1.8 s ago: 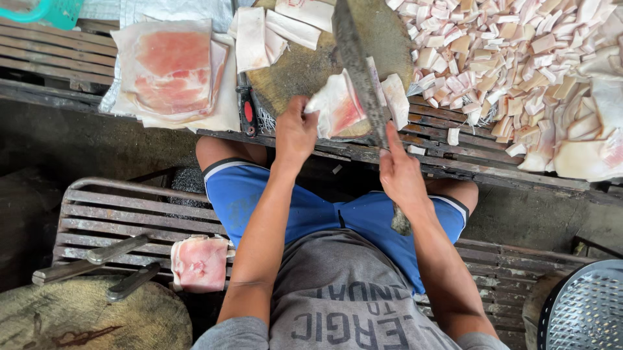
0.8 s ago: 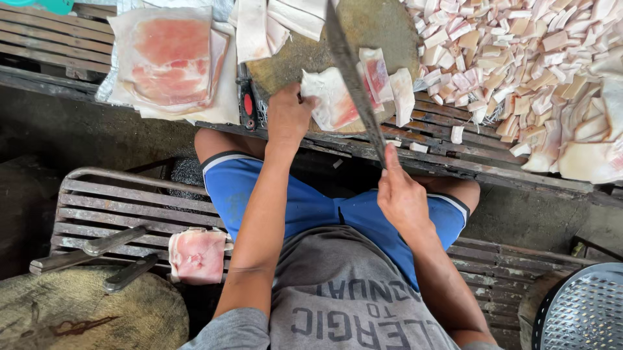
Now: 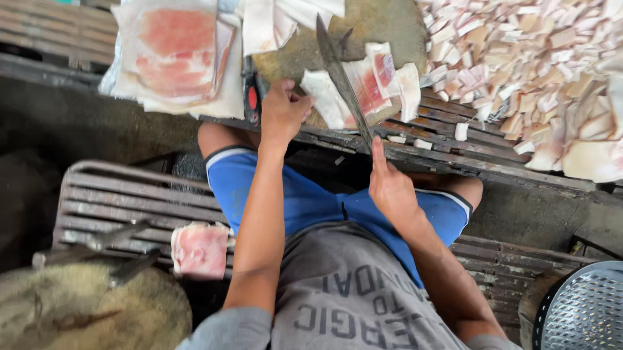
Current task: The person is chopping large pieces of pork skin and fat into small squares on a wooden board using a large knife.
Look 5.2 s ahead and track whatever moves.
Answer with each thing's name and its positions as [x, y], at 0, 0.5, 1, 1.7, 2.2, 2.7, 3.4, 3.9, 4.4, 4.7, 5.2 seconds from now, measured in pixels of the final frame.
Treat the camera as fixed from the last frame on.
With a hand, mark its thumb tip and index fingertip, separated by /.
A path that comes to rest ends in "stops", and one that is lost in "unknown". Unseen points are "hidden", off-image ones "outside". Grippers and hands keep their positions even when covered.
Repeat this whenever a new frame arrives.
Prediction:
large machete knife: [356, 112] [354, 108] [408, 92] [476, 126] [446, 113] [453, 118] [414, 119] [525, 104] [487, 100] [384, 116] [468, 104]
white pork skin strip: [409, 91] [409, 91] [409, 91] [409, 91] [409, 91] [409, 91] [367, 121] [364, 118] [363, 118] [360, 117] [357, 118]
pork skin strip with a red end: [321, 97] [354, 120] [309, 10] [339, 30] stops
bunch of pink pork strips: [371, 83] [371, 83] [371, 83] [403, 109] [346, 50] [289, 1] stops
left hand: [311, 99]/[293, 86] [348, 119]/[335, 103] [317, 71]/[346, 25] [362, 100]/[403, 93] [324, 70]/[342, 32] [373, 82]/[417, 58] [353, 128]/[358, 108] [350, 116]/[350, 109] [352, 117]/[350, 108] [352, 114]/[350, 104] [344, 117]/[341, 115]
right hand: [375, 164]/[379, 140] [366, 158]/[373, 125] [399, 148]/[420, 115] [450, 175]/[476, 153] [427, 164]/[451, 137] [432, 167]/[454, 141] [409, 181]/[430, 150] [459, 180]/[502, 168] [457, 180]/[493, 157] [404, 182]/[410, 149] [437, 185]/[462, 174]

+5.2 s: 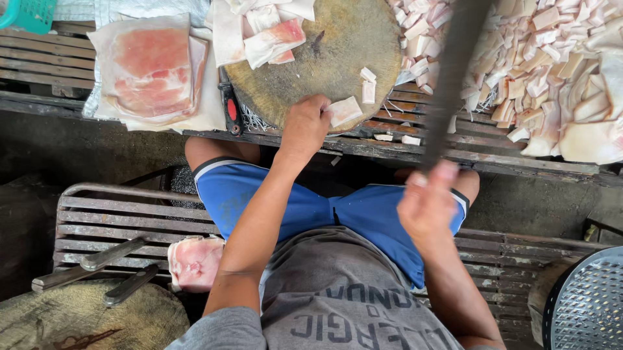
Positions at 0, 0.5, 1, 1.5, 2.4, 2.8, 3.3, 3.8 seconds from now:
large machete knife: [448, 92] [482, 98] [388, 108] [432, 104] [435, 103] [372, 114] [385, 94] [513, 96]
pork skin strip with a red end: [274, 43] [274, 43] [274, 43] [291, 47] [347, 109] [346, 117] [350, 112] [344, 110]
left hand: [329, 112]/[325, 109] [328, 114]/[321, 110] [311, 103]/[308, 89] [279, 77]/[265, 49] [317, 125]/[323, 117] [317, 123]/[330, 114] stops
right hand: [422, 178]/[443, 167] [437, 187]/[477, 168] [403, 183]/[416, 150] [432, 161]/[446, 132] [436, 174]/[459, 148] [395, 181]/[397, 148] [405, 167]/[414, 139] [444, 178]/[488, 169]

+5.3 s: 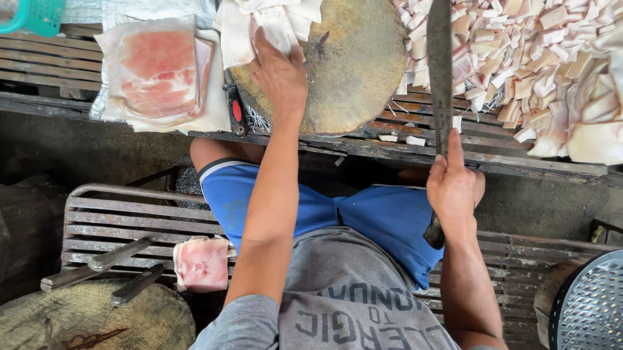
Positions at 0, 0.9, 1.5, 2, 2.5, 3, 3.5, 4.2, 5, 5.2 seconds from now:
large machete knife: [442, 97] [507, 104] [451, 98] [406, 106] [369, 105] [359, 112] [454, 105] [357, 126] [438, 110] [446, 105]
pale pork fat strip: [279, 31] [342, 108] [345, 110] [339, 119] [341, 109] [343, 113] [343, 116] [358, 105] hidden hidden
wide white pork skin piece: [236, 37] [236, 37] [236, 37] [236, 37] [236, 37] [236, 37] [236, 37] [236, 37] [292, 50] [344, 89]
left hand: [298, 49]/[258, 31] [324, 117]/[322, 101] [324, 118]/[321, 104] [327, 116]/[323, 102] [324, 115]/[321, 104] [332, 114]/[328, 107] [332, 119]/[316, 114] [294, 97]/[285, 87] [283, 71]/[282, 60] [331, 97]/[331, 91]
right hand: [439, 160]/[452, 133] [462, 187]/[507, 168] [446, 184]/[473, 149] [419, 180]/[431, 146] [394, 176]/[397, 144] [388, 183]/[388, 150] [410, 177]/[419, 150] [398, 186]/[401, 155] [435, 167]/[452, 140] [436, 174]/[458, 142]

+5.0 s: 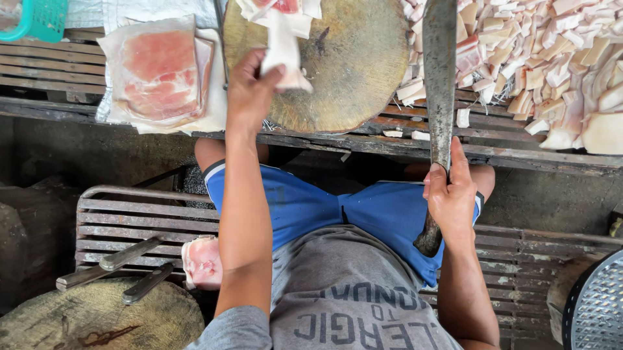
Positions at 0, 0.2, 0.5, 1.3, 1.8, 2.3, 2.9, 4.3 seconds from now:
large machete knife: [440, 107] [448, 103] [436, 101] [405, 104] [375, 111] [392, 110] [424, 97] [429, 105]
wide white pork skin piece: [284, 53] [339, 91] [350, 62] [343, 97] [323, 101] [335, 111] [333, 107] [340, 110]
left hand: [279, 72]/[278, 61] [329, 97]/[330, 90] [347, 91]/[346, 76] [337, 105]/[325, 99] [326, 101]/[318, 92] [324, 107]/[318, 103] [315, 110]/[312, 101] [326, 114]/[322, 101]
right hand: [437, 167]/[455, 138] [439, 174]/[461, 141] [431, 178]/[452, 145] [419, 177]/[436, 145] [407, 184]/[408, 151] [404, 175]/[414, 142] [435, 178]/[458, 148] [416, 171]/[434, 153]

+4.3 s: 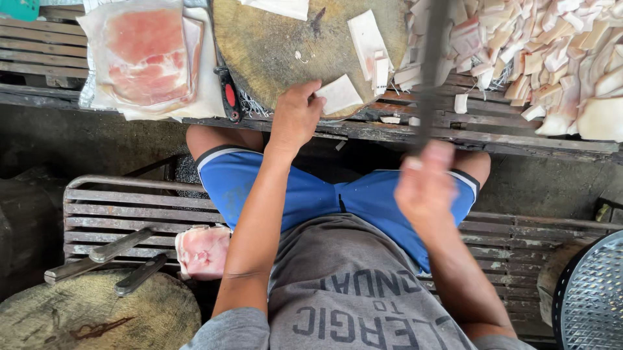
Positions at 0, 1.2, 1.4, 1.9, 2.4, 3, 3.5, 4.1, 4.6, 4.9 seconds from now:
large machete knife: [429, 87] [433, 95] [437, 93] [442, 101] [377, 108] [526, 81] [483, 83] [514, 89] [458, 84] [350, 100]
wide white pork skin piece: [337, 95] [339, 96] [339, 96] [339, 96] [372, 70] hidden hidden hidden hidden hidden
rectangular white pork skin strip: [369, 43] [369, 43] [386, 46] [380, 27] [334, 58] [348, 92] [348, 93] [348, 96] [343, 95] [337, 104]
left hand: [322, 99]/[317, 86] [358, 33]/outside [356, 30]/[364, 22] [363, 29]/[351, 12] [309, 63]/[305, 46] [323, 99]/[317, 87] [333, 98]/[327, 83] [337, 100]/[328, 88] stops
right hand: [414, 156]/[434, 136] [431, 152]/[450, 116] [433, 155]/[452, 121] [433, 171]/[452, 137] [401, 176]/[408, 142] [453, 167]/[499, 149] [456, 165]/[492, 138] [462, 170]/[509, 155] [444, 168]/[473, 142] [386, 172]/[385, 139]

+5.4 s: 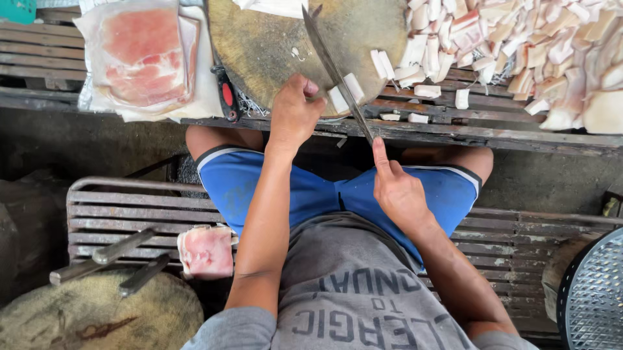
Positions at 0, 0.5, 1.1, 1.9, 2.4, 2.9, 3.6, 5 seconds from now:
large machete knife: [349, 99] [359, 105] [426, 76] [446, 90] [399, 94] [385, 71] [382, 86] [370, 108]
rectangular white pork skin strip: [339, 98] [365, 83] hidden hidden hidden hidden hidden hidden
pink and white pork strip: hidden hidden outside [343, 67] [365, 82] stops
left hand: [320, 103]/[310, 94] [301, 60]/[293, 53] [261, 19]/outside [319, 47]/[321, 35] [351, 94]/[358, 63] [363, 70]/[352, 28] [360, 68]/[345, 29] [359, 68]/[339, 30]
right hand: [385, 173]/[384, 140] [399, 175]/[405, 141] [430, 142]/[446, 111] [437, 155]/[459, 123] [409, 158]/[419, 125] [392, 121]/[400, 88] [387, 127]/[394, 94] [387, 157]/[390, 122]

